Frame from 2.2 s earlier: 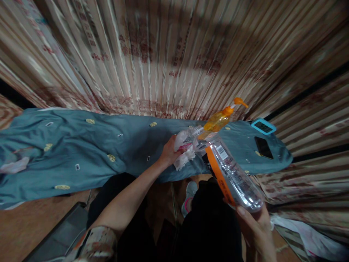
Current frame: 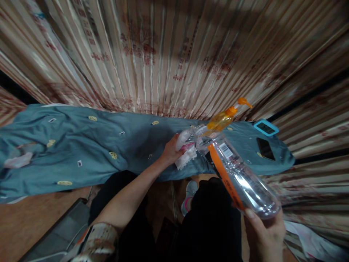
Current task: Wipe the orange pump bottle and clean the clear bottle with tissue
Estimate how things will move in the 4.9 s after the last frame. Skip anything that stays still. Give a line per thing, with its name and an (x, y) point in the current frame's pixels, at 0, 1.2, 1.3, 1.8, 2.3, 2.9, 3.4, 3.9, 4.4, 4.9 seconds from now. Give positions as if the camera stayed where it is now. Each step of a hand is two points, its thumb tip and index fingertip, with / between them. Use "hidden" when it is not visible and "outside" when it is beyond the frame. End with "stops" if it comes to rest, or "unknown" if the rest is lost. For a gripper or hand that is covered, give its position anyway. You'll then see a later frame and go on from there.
right hand: (242, 205)/(262, 188) (244, 203)/(264, 186) (244, 202)/(264, 187) (244, 203)/(264, 187) (245, 202)/(267, 187) (246, 201)/(265, 186) (247, 200)/(266, 186) (247, 201)/(266, 187) (246, 199)/(268, 184) (247, 200)/(269, 184)

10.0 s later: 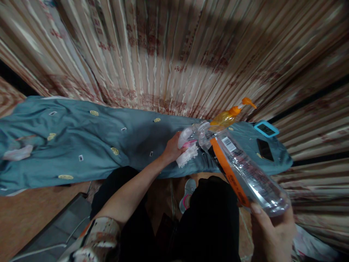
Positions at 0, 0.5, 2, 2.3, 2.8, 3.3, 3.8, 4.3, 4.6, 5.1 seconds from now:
large clear bottle with orange label: (248, 174) (248, 174) (247, 174) (247, 174) (247, 174) (247, 174) (241, 172) (237, 172) stops
right hand: (248, 198)/(270, 184) (248, 199)/(269, 184) (248, 198)/(269, 183) (248, 198)/(269, 184) (248, 198)/(269, 183) (247, 198)/(269, 183) (243, 196)/(263, 182) stops

